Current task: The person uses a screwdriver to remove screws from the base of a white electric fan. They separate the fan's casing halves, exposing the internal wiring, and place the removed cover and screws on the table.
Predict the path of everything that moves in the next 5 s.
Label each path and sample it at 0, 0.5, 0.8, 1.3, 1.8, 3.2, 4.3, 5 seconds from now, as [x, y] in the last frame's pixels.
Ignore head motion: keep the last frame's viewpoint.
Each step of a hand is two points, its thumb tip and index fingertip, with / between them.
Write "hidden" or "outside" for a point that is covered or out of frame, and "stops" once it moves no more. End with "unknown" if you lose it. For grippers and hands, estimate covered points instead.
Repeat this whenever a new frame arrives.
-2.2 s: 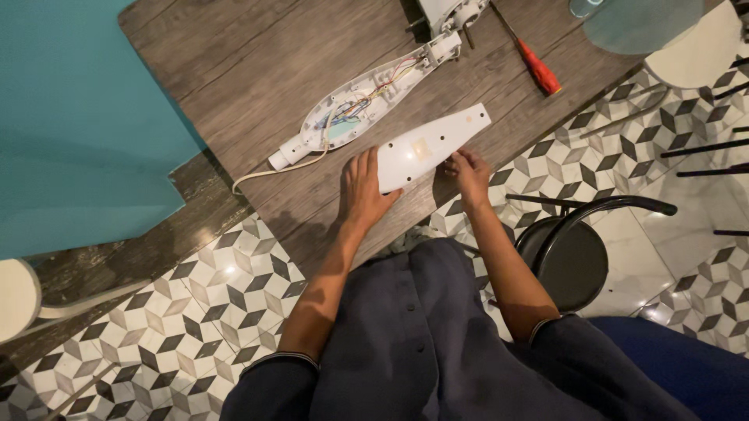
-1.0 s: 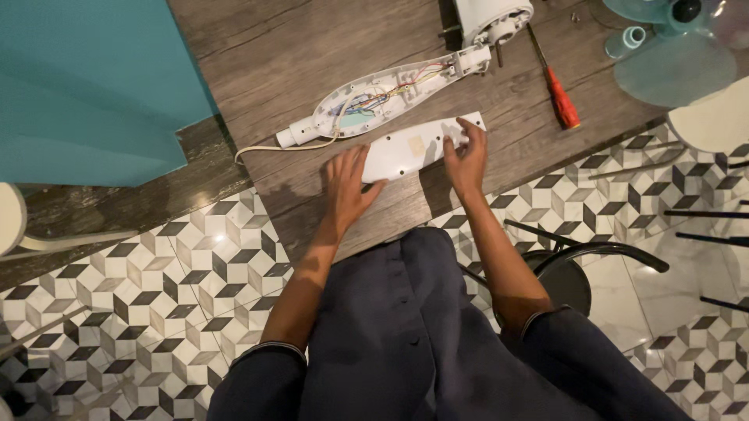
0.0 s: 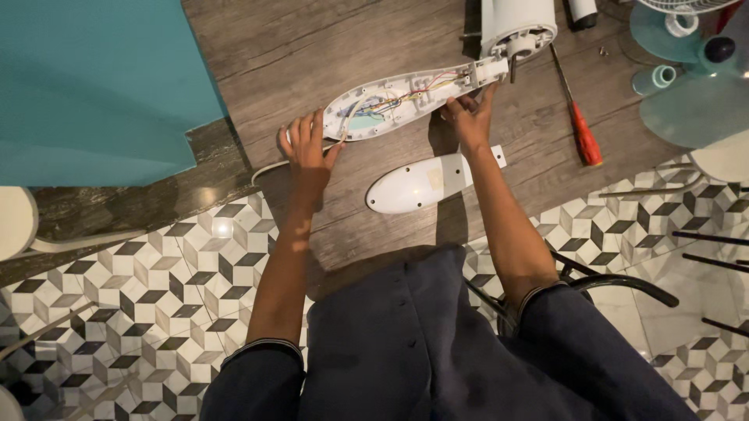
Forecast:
white oval fan casing cover: [433, 181] [433, 181] [433, 181] [433, 181] [422, 199] [423, 212] [408, 200] [423, 181]
white fan body with exposed wiring and motor: [401, 99] [383, 72] [377, 69] [353, 87] stops
left hand: [343, 147]/[320, 111] [330, 123]/[302, 83] [326, 123]/[294, 80] [359, 150]/[334, 115] [375, 193]/[358, 165] [368, 180]/[350, 133] [364, 196]/[338, 152] [375, 202]/[341, 154]
right hand: [452, 102]/[496, 82] [437, 77]/[480, 54] [437, 79]/[476, 57] [450, 106]/[464, 85] [482, 145]/[488, 132] [480, 196]/[489, 183] [445, 203]/[461, 170] [447, 200]/[473, 170]

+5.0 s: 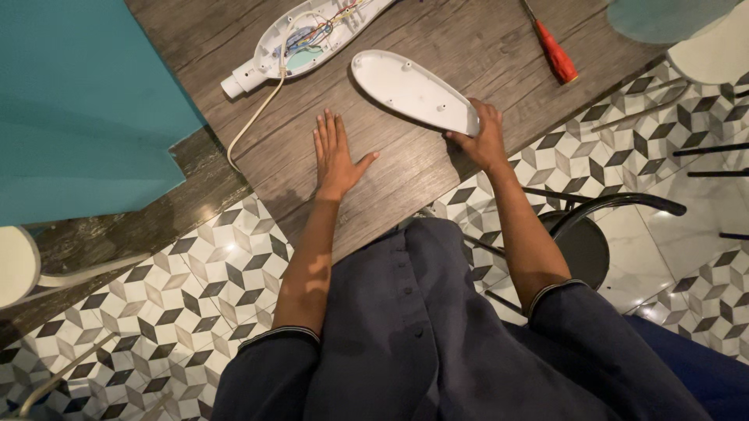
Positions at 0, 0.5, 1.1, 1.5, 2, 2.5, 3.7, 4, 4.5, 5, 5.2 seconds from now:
white oval fan casing cover: [414, 92] [413, 97] [410, 89] [410, 96] [431, 73] [454, 70] [414, 83] [402, 84] [398, 84] stops
left hand: [379, 155]/[335, 115] [378, 153]/[335, 114] [378, 154]/[335, 114] [377, 155]/[335, 115] [378, 154]/[335, 114] [379, 154]/[334, 115] [376, 156]/[334, 117] [372, 148]/[336, 116] [393, 138]/[371, 107] [382, 141]/[366, 106] [381, 140]/[366, 106]
right hand: [449, 138]/[469, 100] [446, 141]/[467, 106] [441, 138]/[464, 104] [441, 143]/[463, 109] [455, 128]/[466, 111] [478, 115]/[462, 137] [432, 138]/[429, 125] [423, 141]/[420, 127] [418, 143]/[414, 127] [407, 148]/[403, 136] [406, 149]/[403, 136]

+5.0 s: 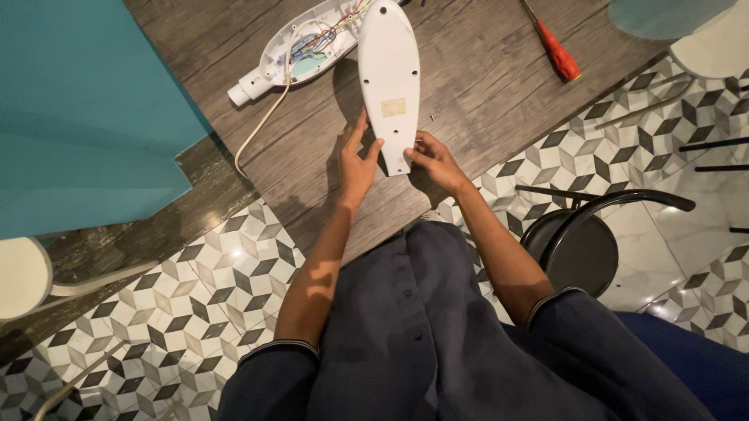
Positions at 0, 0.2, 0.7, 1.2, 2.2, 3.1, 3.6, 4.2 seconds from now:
white oval fan casing cover: [392, 88] [392, 88] [418, 79] [443, 92] [461, 83] [448, 77] [377, 109] [356, 126]
left hand: [382, 143]/[365, 109] [382, 143]/[364, 109] [398, 139]/[385, 110] [390, 146]/[372, 113] [391, 145]/[372, 112] [400, 130]/[383, 111] [366, 134]/[355, 123] [344, 150]/[331, 134]
right hand: [408, 150]/[404, 138] [407, 150]/[403, 137] [447, 139]/[454, 125] [466, 144]/[473, 128] [467, 141]/[471, 118] [452, 145]/[458, 124] [429, 139]/[439, 119] [432, 119]/[433, 113]

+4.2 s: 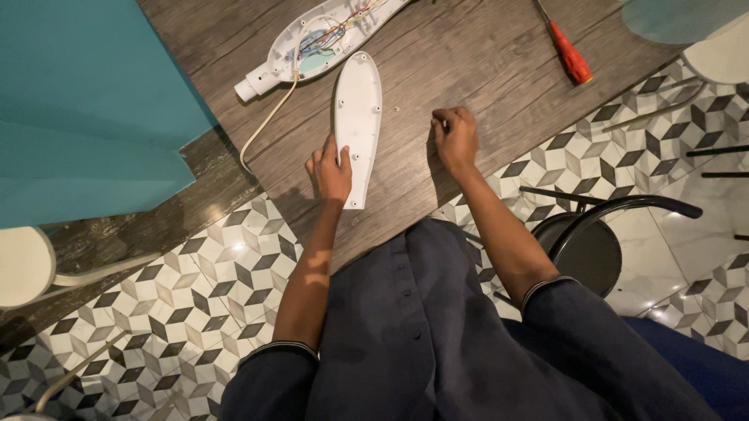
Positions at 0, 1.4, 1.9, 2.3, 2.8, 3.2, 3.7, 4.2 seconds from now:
white oval fan casing cover: [358, 126] [397, 127] stops
small metal screw: [444, 123] [416, 122] [440, 123] [478, 112] [527, 77] [548, 38] [544, 24] [555, 21]
small metal screw: [397, 109] [411, 119] [436, 120] [475, 108] [527, 72] [548, 33] [544, 18] [557, 14]
left hand: [346, 151]/[333, 135] [385, 170]/[338, 129] [403, 162]/[363, 117] [436, 146]/[399, 100] [496, 108]/[471, 63] [520, 82]/[505, 37] [524, 80]/[501, 42] [529, 77]/[503, 39]
right hand: [435, 121]/[436, 116] [415, 126]/[414, 120] [440, 126]/[440, 121] [479, 116]/[479, 111] [533, 78]/[533, 73] [554, 39]/[556, 31] [549, 26]/[547, 21] [558, 28]/[564, 19]

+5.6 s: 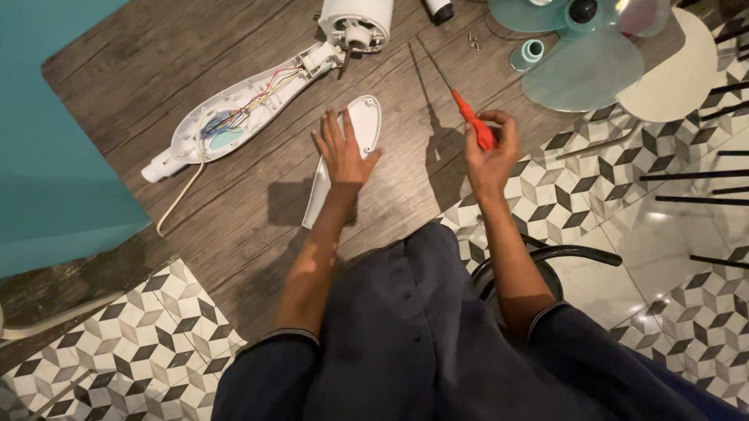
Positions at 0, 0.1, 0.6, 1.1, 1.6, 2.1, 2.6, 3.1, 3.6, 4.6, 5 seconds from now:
red-handled screwdriver: [460, 102] [456, 102] [462, 107] [429, 106] [408, 94] [398, 81] [443, 81] [476, 97] [456, 111] [424, 111] [416, 107]
left hand: [380, 151]/[342, 110] [376, 153]/[337, 111] [373, 168]/[349, 120] [379, 161]/[345, 119] [378, 160]/[345, 119] [377, 159]/[344, 119] [375, 157]/[343, 114] [370, 148]/[336, 108] [346, 130]/[342, 105] [332, 117]/[353, 123] [332, 111]/[356, 117]
right hand: [470, 125]/[486, 117] [470, 123]/[486, 113] [480, 104]/[519, 89] [433, 105]/[462, 80] [401, 90]/[419, 60] [387, 64]/[406, 33] [462, 71]/[494, 51] [511, 84]/[548, 76] [500, 118]/[512, 119] [449, 137]/[467, 128] [409, 145]/[415, 131]

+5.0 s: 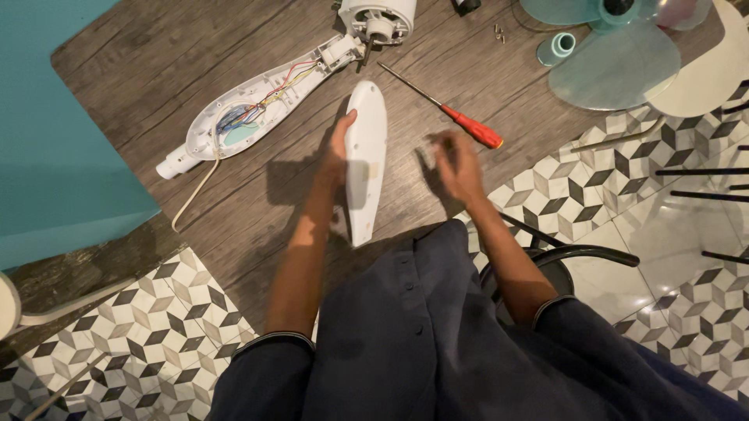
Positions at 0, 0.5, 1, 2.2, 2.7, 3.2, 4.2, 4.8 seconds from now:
white oval fan casing cover: [365, 160] [387, 145] [407, 135] [420, 156] [414, 151] [405, 146] [454, 78] [448, 72]
left hand: [354, 111]/[377, 116] [392, 111]/[353, 88] [373, 121]/[368, 109] [406, 138]/[381, 116] [398, 157]/[384, 130] [392, 162]/[377, 134] [445, 110]/[426, 80] [447, 110]/[424, 79]
right hand: [434, 148]/[440, 133] [404, 189]/[403, 155] [403, 189]/[444, 126] [450, 175]/[410, 175] [429, 172]/[421, 158] [417, 176]/[426, 143] [483, 98]/[485, 75] [477, 85]/[478, 59]

